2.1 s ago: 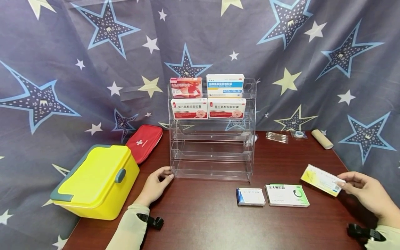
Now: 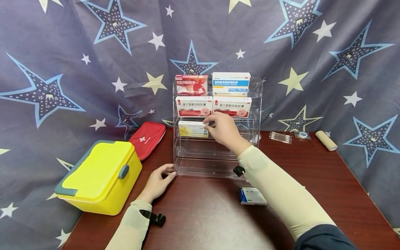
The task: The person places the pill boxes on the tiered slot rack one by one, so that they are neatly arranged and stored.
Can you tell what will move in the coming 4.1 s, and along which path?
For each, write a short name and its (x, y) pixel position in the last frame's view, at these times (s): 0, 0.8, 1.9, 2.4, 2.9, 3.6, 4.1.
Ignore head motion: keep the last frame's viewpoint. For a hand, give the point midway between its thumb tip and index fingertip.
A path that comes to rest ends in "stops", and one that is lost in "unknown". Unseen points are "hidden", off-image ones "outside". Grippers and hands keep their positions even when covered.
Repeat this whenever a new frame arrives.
green and white pill box: (295, 197) (295, 197) (295, 197) (295, 197) (295, 197) (299, 198) (303, 197)
right hand: (200, 126) (199, 126) (220, 131) (267, 157) (288, 183) (294, 191) (296, 191)

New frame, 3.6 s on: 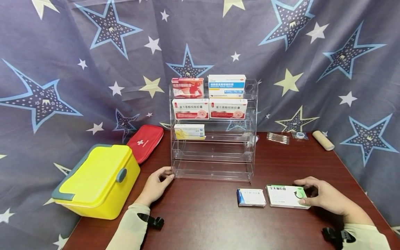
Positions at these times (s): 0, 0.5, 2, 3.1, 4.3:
green and white pill box: (288, 197) (290, 195) (289, 173) (230, 121) (226, 132)
right hand: (291, 191) (294, 191) (299, 173) (241, 119) (236, 126)

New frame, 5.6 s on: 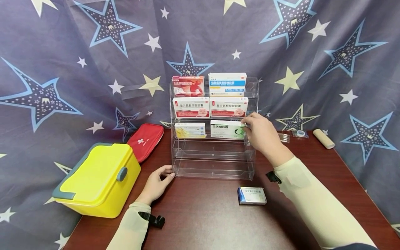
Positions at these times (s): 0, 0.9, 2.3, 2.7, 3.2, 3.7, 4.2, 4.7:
small blue and white pill box: (252, 196) (252, 196) (256, 196) (256, 196) (257, 197) (257, 195) (237, 164) (202, 144)
right hand: (238, 125) (258, 188) (259, 194) (261, 193) (263, 193) (263, 191) (242, 163) (208, 144)

